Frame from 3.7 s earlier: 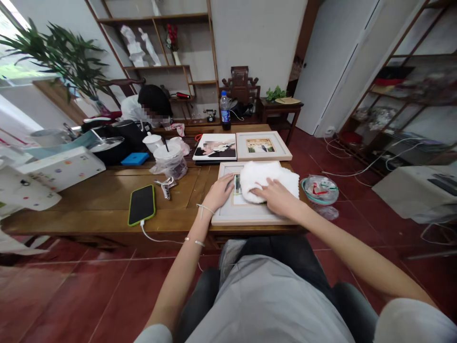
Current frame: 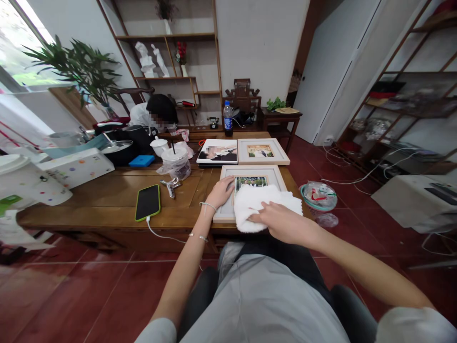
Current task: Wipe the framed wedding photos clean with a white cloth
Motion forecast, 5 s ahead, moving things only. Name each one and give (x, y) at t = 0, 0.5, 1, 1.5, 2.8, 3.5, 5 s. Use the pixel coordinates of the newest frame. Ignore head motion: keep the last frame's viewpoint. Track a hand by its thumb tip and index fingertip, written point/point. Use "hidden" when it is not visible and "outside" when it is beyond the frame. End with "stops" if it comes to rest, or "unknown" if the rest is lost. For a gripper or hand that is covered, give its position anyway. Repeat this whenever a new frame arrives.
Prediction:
white cloth: (264, 207) (260, 189) (252, 162) (257, 211) (260, 203) (244, 167) (282, 196)
right hand: (270, 221)/(248, 221) (276, 202)/(251, 194) (258, 172)/(238, 165) (266, 223)/(241, 226) (279, 203)/(261, 209) (251, 177)/(238, 177) (302, 209)/(288, 215)

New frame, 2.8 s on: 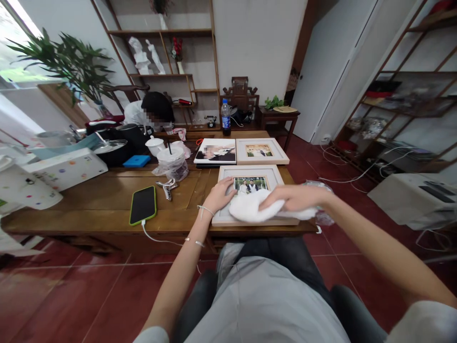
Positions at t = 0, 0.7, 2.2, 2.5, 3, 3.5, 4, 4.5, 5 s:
white cloth: (258, 206) (242, 168) (281, 198) (309, 157) (267, 170) (268, 218) (271, 171) (274, 207) (269, 176)
right hand: (279, 206)/(260, 212) (250, 178)/(236, 178) (301, 212)/(287, 217) (315, 168)/(311, 167) (272, 186)/(257, 183) (277, 239)/(251, 230) (270, 177)/(257, 167) (287, 226)/(260, 219) (273, 187)/(255, 180)

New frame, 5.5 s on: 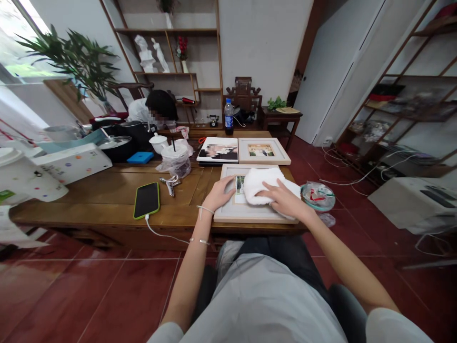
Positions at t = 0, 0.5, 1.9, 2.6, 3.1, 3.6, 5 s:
white cloth: (268, 186) (271, 178) (264, 176) (269, 176) (263, 191) (263, 185) (256, 202)
right hand: (277, 202)/(255, 197) (273, 191)/(256, 181) (264, 188)/(246, 184) (268, 187)/(250, 175) (268, 203)/(245, 201) (271, 197)/(247, 190) (243, 221)/(234, 213)

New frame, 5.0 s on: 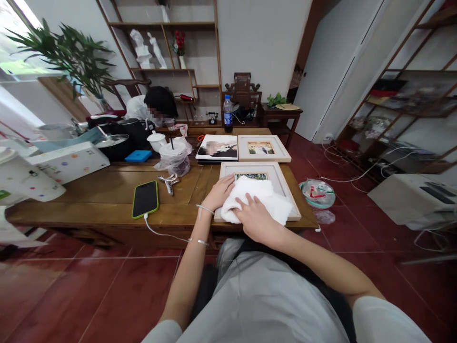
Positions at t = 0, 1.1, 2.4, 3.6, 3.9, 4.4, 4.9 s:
white cloth: (256, 200) (238, 166) (273, 179) (273, 198) (272, 198) (267, 171) (266, 200)
right hand: (243, 219)/(234, 211) (241, 172)/(225, 171) (277, 194)/(260, 189) (279, 211)/(256, 208) (277, 213)/(253, 202) (266, 184)/(249, 179) (287, 217)/(258, 212)

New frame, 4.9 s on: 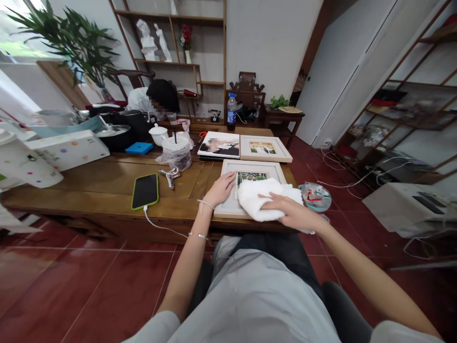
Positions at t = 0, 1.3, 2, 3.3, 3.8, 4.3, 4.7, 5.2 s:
white cloth: (266, 199) (269, 165) (265, 203) (267, 201) (260, 157) (263, 201) (260, 186) (257, 167)
right hand: (287, 217)/(258, 210) (269, 179)/(252, 170) (275, 219)/(248, 216) (279, 212)/(251, 213) (266, 173)/(248, 166) (277, 212)/(249, 216) (271, 201)/(247, 193) (257, 178)/(240, 177)

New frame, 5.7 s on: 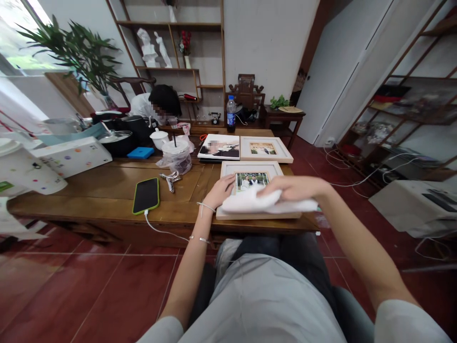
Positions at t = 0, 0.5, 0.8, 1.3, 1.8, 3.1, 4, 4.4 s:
white cloth: (263, 200) (240, 165) (256, 165) (272, 148) (272, 182) (271, 205) (271, 212) (267, 181)
right hand: (278, 197)/(258, 203) (248, 172)/(231, 171) (264, 175)/(248, 177) (283, 165)/(269, 155) (280, 197)/(261, 191) (283, 226)/(253, 216) (281, 231)/(248, 221) (270, 193)/(251, 181)

